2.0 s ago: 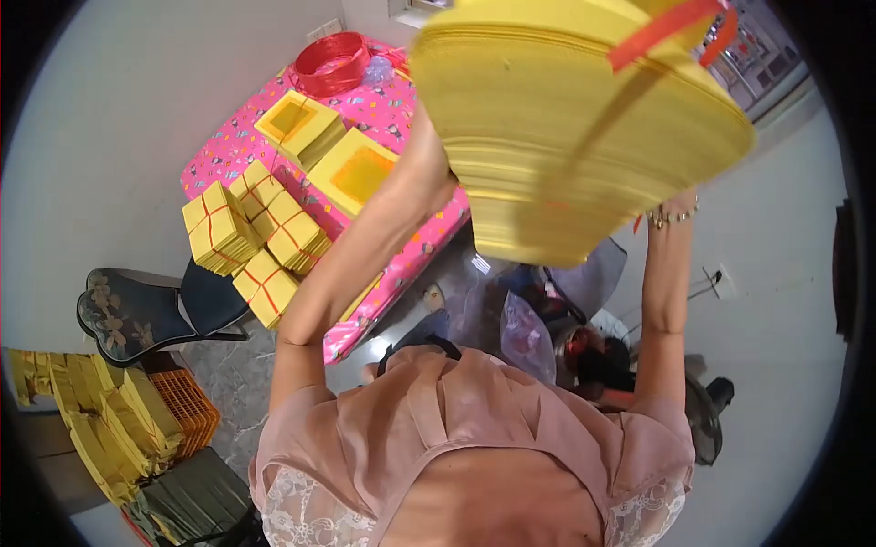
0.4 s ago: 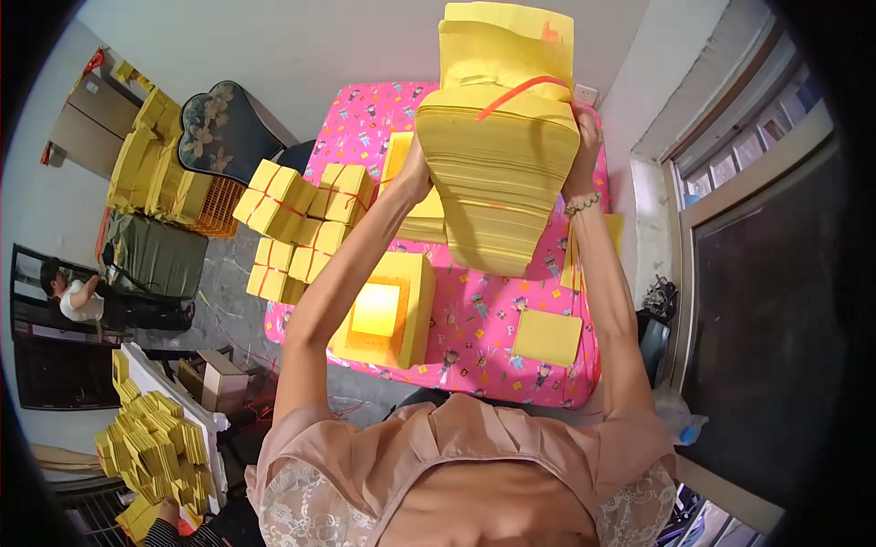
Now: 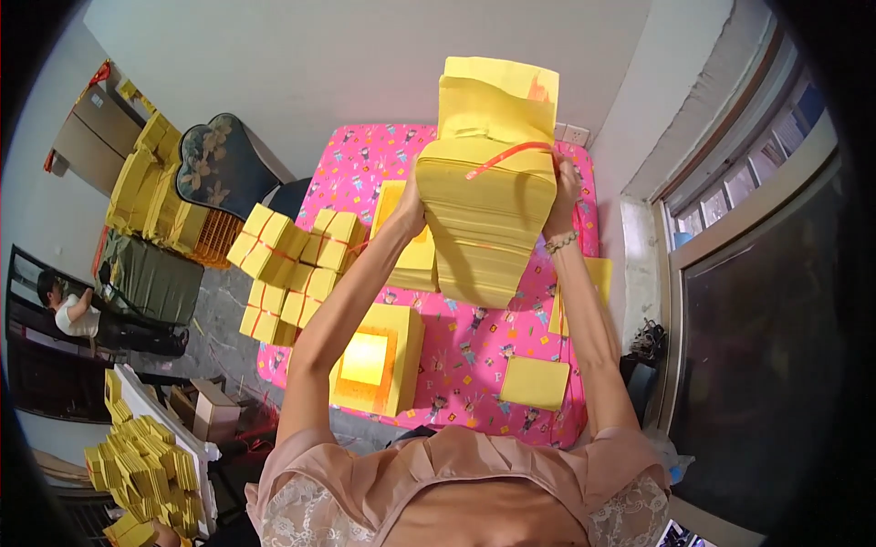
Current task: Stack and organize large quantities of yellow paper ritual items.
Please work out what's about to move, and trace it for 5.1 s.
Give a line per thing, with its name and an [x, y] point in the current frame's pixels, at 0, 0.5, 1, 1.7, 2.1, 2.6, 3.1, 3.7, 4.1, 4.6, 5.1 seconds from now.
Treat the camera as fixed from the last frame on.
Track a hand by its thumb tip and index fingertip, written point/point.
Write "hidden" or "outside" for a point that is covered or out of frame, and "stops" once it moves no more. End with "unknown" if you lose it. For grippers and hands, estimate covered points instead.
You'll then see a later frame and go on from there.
tall stack of yellow joss paper: [486, 219] [487, 225] [487, 247] stops
red plastic tying string: [520, 149] [576, 185] [570, 194] [570, 194] [570, 194] [591, 216] [575, 219] [565, 223] [566, 222] [568, 222] [611, 184]
left hand: [428, 151]/[447, 155] [428, 162]/[445, 168] [437, 154]/[433, 132] [478, 225]/[493, 188] [480, 211]/[485, 182] [474, 210]/[480, 179] [516, 222]/[507, 147] [517, 223]/[513, 165] unknown
right hand: [551, 159]/[543, 158] [560, 163]/[549, 181] [553, 142]/[553, 135] [549, 219]/[539, 201] [571, 225]/[571, 212] [558, 197]/[561, 195] [537, 214]/[540, 212] [537, 215]/[540, 210] [539, 216]/[536, 208] [541, 216]/[541, 209] [582, 170]/[573, 171]

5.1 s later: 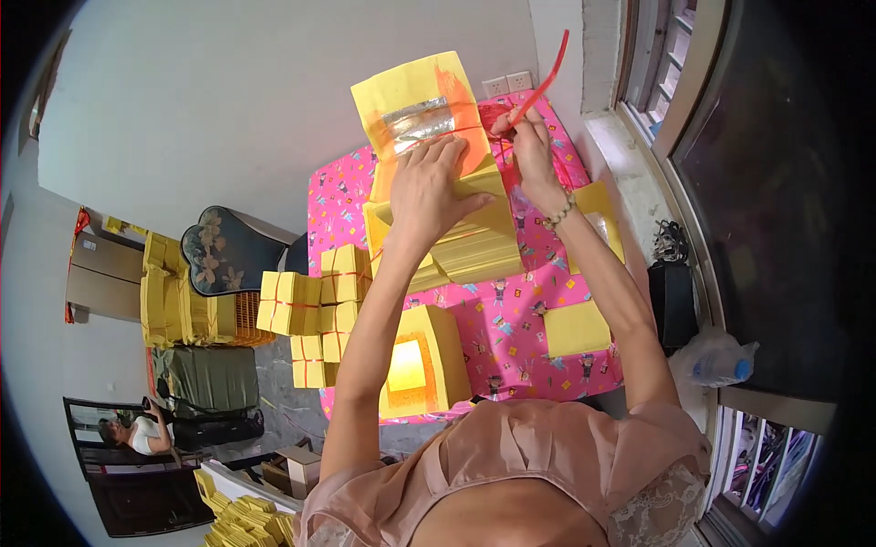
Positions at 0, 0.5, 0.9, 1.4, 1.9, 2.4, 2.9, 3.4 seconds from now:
red plastic tying string: [520, 112] [499, 130] [456, 81] [629, 151] [641, 339] [573, 245] [576, 232] [566, 222]
left hand: [484, 198]/[462, 149] [487, 200]/[464, 147] [487, 195]/[463, 149] [489, 191]/[466, 146] [484, 189]/[456, 134] [476, 182]/[442, 140] [475, 149]/[460, 135] [483, 152]/[464, 131]
right hand: [512, 113]/[505, 118] [527, 105]/[520, 114] [567, 81]/[554, 94] [730, 49]/[694, 64] [668, 196]/[655, 207] [543, 255]/[553, 244] [595, 270]/[598, 266] [565, 167]/[562, 173]

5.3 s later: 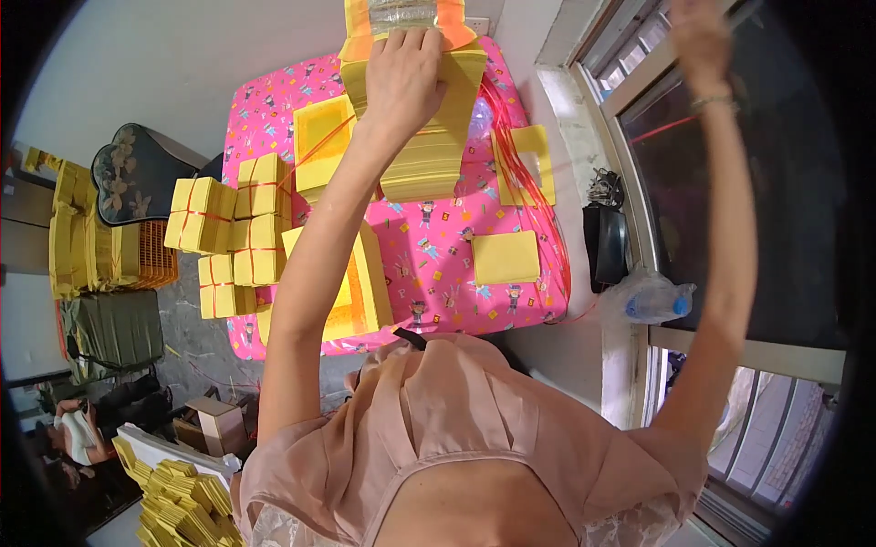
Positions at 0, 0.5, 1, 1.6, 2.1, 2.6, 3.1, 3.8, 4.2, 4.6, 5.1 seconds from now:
red plastic tying string: [664, 129] [510, 161] [520, 170] [522, 166] [535, 167] hidden hidden hidden hidden hidden hidden
left hand: [438, 80]/[440, 43] [428, 89]/[430, 48] [436, 89]/[435, 47] [434, 90]/[435, 50] [427, 67]/[405, 22] [380, 150]/[368, 142] [383, 143]/[368, 140] [383, 139]/[361, 131] [380, 144]/[371, 130] [378, 145]/[376, 131] [376, 150]/[380, 134]
right hand: outside/[690, 1] [480, 160]/[485, 143] [489, 158]/[494, 149] [488, 158]/[489, 153] [547, 127]/[550, 114] [469, 132]/[476, 99] [460, 130]/[468, 105] [461, 126]/[468, 101] [473, 123]/[474, 103] [499, 103]/[483, 99] [499, 72]/[481, 91]

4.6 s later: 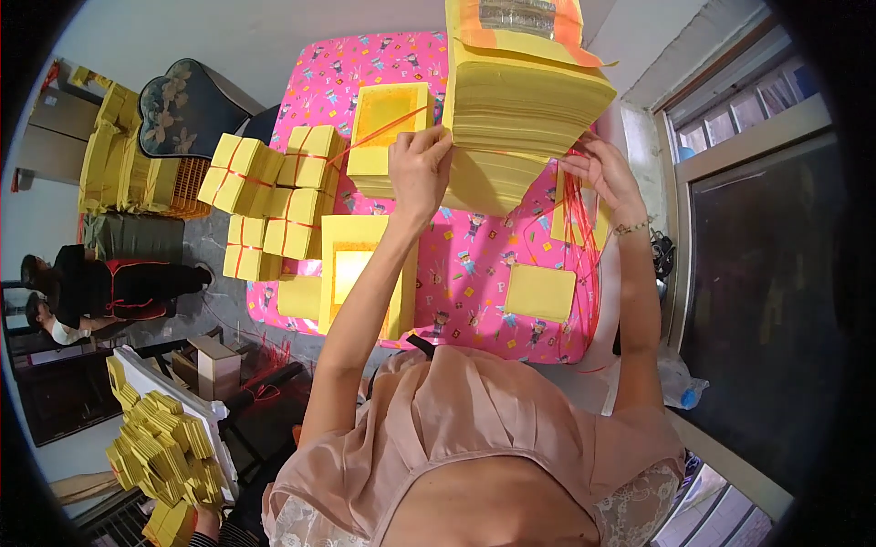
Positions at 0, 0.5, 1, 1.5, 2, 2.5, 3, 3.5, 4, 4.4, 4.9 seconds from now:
short stack of silver-foil yellow paper: [527, 82] [525, 71] [531, 75] [524, 75] [525, 83] [645, 191] [514, 329] [483, 329] [476, 327] [474, 331] [473, 297]
left hand: [449, 151]/[450, 136] [445, 156]/[454, 140] [403, 87]/[412, 103] [442, 38]/[486, 57] [439, 28]/[483, 46] [491, 93]/[538, 118] [444, 315]/[449, 311] [430, 315]/[431, 319] [412, 330]/[430, 326] [426, 352]/[445, 349] [416, 327]/[444, 322]
right hand: [585, 141]/[569, 131] [593, 107]/[569, 121] [629, 214]/[602, 223] [577, 86]/[555, 97] [577, 102]/[558, 111] [640, 226]/[620, 231] [534, 340]/[517, 336] [518, 326]/[503, 323] [508, 324]/[499, 324] [505, 339]/[489, 336] [508, 308]/[493, 312]

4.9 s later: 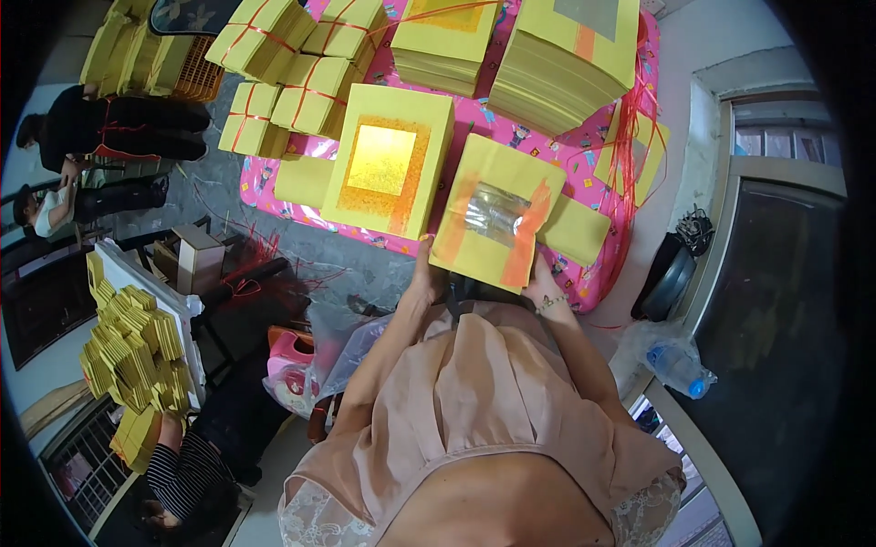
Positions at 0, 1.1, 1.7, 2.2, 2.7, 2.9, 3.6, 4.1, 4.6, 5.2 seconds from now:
short stack of silver-foil yellow paper: [495, 215] [491, 188] [500, 194] stops
thin bunch of yellow paper sheets: hidden hidden hidden hidden hidden [499, 191] [502, 184] [505, 184] [503, 170] [498, 177]
left hand: [428, 234]/[456, 235] [420, 239]/[444, 242] [466, 262]/[484, 217] [465, 253]/[490, 207] [472, 258]/[488, 212] [478, 259]/[488, 211] [478, 229]/[495, 209] [478, 245]/[494, 203] [486, 184]/[489, 175] [489, 205]/[486, 190]
right hand: [531, 236]/[512, 237] [550, 227]/[543, 222] [480, 254]/[491, 207] [508, 271]/[513, 227] [516, 256]/[518, 248] [515, 247]/[519, 243] [534, 229]/[529, 212] [540, 213]/[536, 201] [534, 196]/[533, 183] [531, 200]/[533, 181]

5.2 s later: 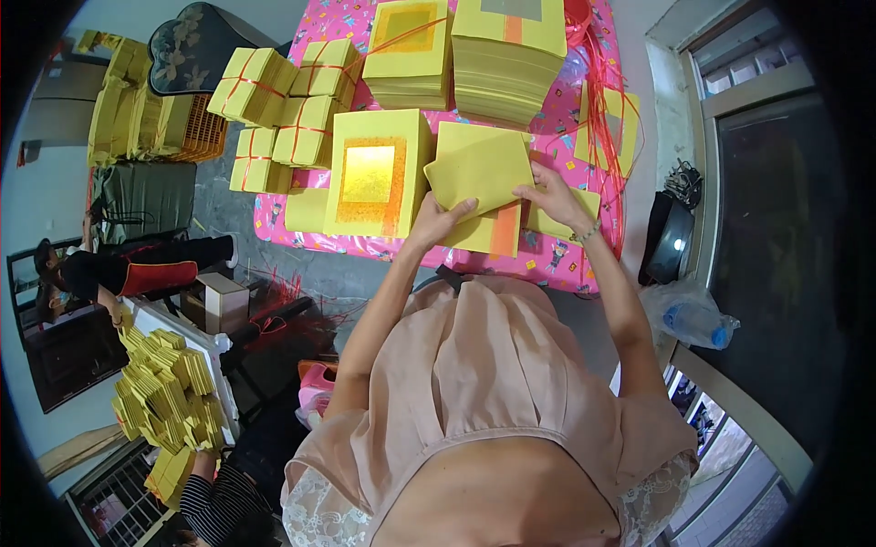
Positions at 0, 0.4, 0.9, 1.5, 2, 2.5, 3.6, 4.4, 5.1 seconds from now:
thin bunch of yellow paper sheets: [479, 174] [480, 174] [502, 191] [515, 200] [518, 207] [519, 215] [546, 191] [524, 200] [517, 203]
left hand: [474, 200]/[471, 188] [475, 201]/[472, 190] [465, 200]/[465, 192] [497, 215]/[487, 201] [507, 209]/[504, 181] [503, 197]/[500, 176] [497, 216]/[493, 201] [517, 194]/[510, 165] [508, 194]/[501, 164]
right hand: [514, 188]/[514, 172] [504, 200]/[513, 197] [510, 201]/[513, 186] [517, 212]/[521, 189] [518, 219]/[521, 189] [538, 204]/[538, 180] [577, 167]/[560, 165] [548, 173]/[539, 165] [540, 183]/[538, 167]

